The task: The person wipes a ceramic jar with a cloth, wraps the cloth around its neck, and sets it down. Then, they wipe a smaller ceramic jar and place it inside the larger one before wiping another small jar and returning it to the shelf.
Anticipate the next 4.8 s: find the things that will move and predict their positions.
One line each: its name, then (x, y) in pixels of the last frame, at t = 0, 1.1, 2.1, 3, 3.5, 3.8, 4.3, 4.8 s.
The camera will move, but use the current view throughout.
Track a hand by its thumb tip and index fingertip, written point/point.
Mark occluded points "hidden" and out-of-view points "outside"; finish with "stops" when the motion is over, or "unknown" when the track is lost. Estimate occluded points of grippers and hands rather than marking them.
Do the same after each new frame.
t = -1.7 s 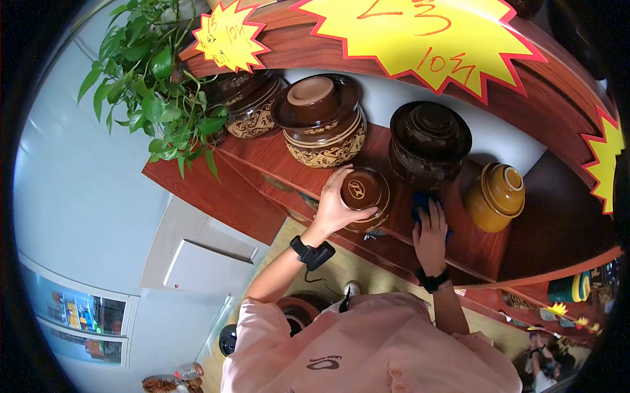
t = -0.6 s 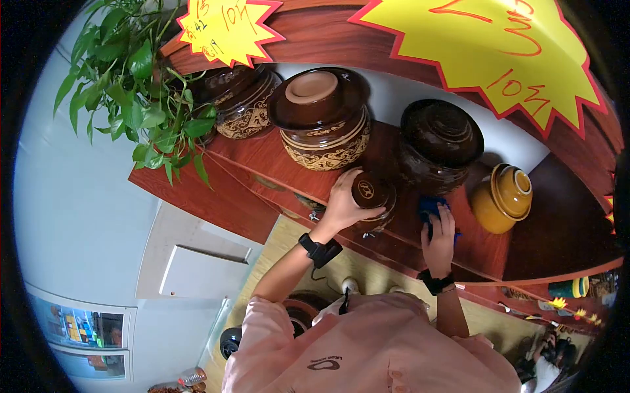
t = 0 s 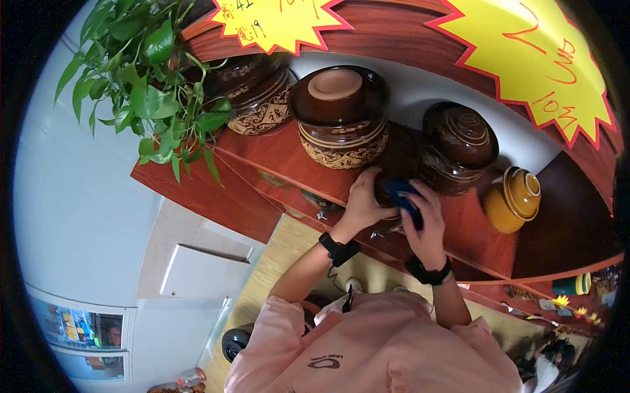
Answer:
small brown lidded ceramic jar: (387, 196) (377, 207) (376, 211) (376, 209) (383, 200) stops
blue cloth with white tag: (404, 198) (387, 196) (377, 187) (382, 186) (410, 196) (415, 199) stops
left hand: (396, 205)/(381, 167) (398, 223)/(355, 190) (401, 225)/(357, 191) (399, 224)/(358, 190) (398, 225)/(356, 190) (395, 222)/(356, 189) (369, 208)/(351, 206) (369, 209)/(357, 208)
right hand: (403, 213)/(408, 193) (383, 210)/(384, 177) (379, 205)/(369, 180) (387, 205)/(380, 181) (402, 213)/(416, 181) (406, 217)/(421, 187) stops

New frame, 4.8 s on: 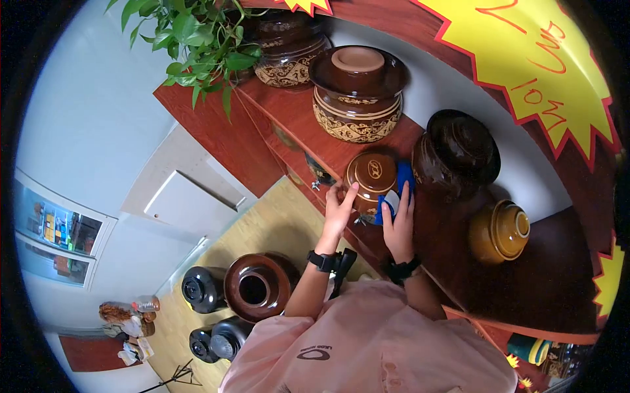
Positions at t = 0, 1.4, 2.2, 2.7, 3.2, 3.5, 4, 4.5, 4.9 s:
blue cloth with white tag: (398, 192) (397, 193) (397, 200) (356, 196) (363, 194) (369, 195) (394, 200) stops
left hand: (353, 184)/(344, 182) (353, 186)/(342, 180) (354, 185)/(341, 181) (355, 192)/(342, 180) (353, 190)/(342, 180) (352, 188)/(340, 181) (353, 185)/(342, 181) (357, 188)/(342, 184) (364, 193)/(342, 182)
right hand: (387, 204)/(408, 182) (384, 205)/(407, 183) (399, 209)/(406, 187) (358, 216)/(348, 198) (364, 217)/(358, 196) (367, 218)/(363, 195) (378, 219)/(403, 188) stops

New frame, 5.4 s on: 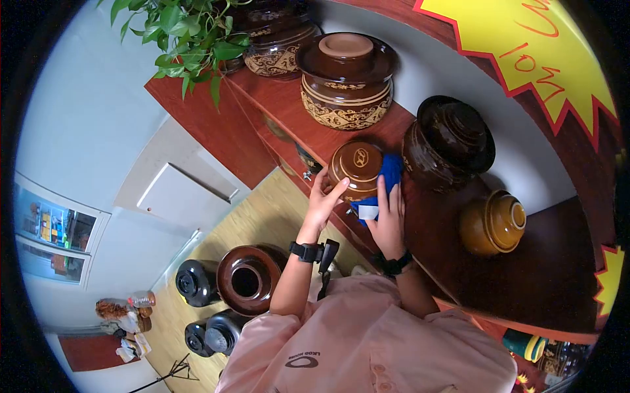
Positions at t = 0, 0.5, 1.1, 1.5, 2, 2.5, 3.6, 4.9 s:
left hand: (345, 178)/(332, 167) (345, 180)/(330, 168) (350, 185)/(336, 176) (350, 185)/(336, 178) (349, 184)/(333, 178) (339, 176)/(335, 169) (344, 178)/(321, 169) (359, 205)/(344, 148)
right hand: (367, 210)/(382, 177) (369, 210)/(390, 170) (367, 210)/(399, 168) (368, 210)/(398, 170) stops

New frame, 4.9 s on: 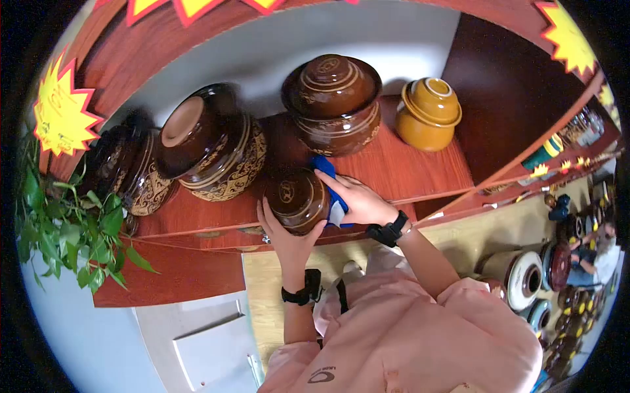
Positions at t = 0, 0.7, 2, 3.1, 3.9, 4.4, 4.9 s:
small brown lidded ceramic jar: (297, 202) (298, 202) (299, 201) (289, 204) (288, 219) (284, 207) (286, 201)
blue cloth with white tag: (333, 191) (335, 193) (337, 190) (289, 181) (288, 192) (282, 181) (295, 177)
right hand: (337, 218)/(319, 169) (334, 219)/(322, 171) (336, 219)/(327, 174) (300, 220)/(289, 190) (292, 232)/(272, 220) (284, 217)/(277, 183) (292, 213)/(290, 173)

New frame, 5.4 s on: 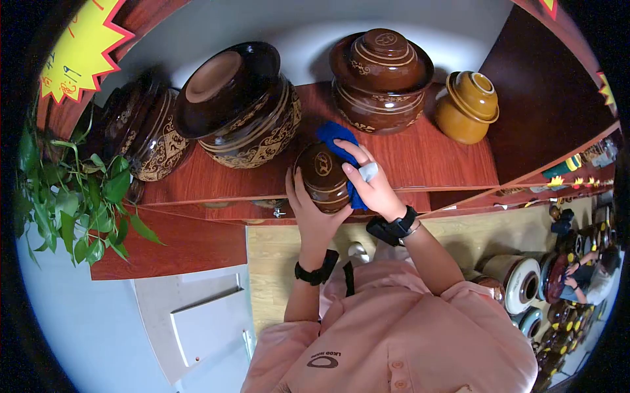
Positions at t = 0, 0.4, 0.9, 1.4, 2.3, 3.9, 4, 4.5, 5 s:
blue cloth with white tag: (345, 154) (357, 157) stops
left hand: (351, 202)/(299, 168) (352, 202)/(298, 168) (354, 203)/(297, 169) (353, 202)/(298, 168) (342, 199)/(296, 169) (339, 203)/(291, 183) stops
right hand: (345, 167)/(339, 142) (358, 157)/(353, 141) (359, 157)/(353, 141) (359, 158)/(354, 141) (359, 159)/(355, 142) stops

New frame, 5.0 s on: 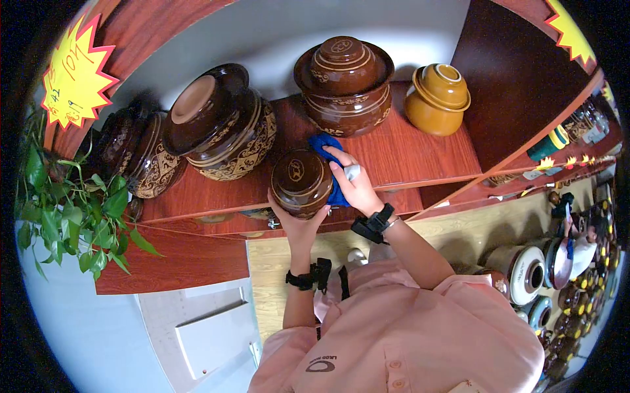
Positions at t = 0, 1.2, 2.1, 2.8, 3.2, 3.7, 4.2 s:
blue cloth with white tag: (332, 160) (330, 161) (317, 164) (329, 161) stops
right hand: (332, 165)/(328, 148) (334, 165)/(325, 158) (318, 165)/(311, 149) (333, 156)/(323, 147) stops

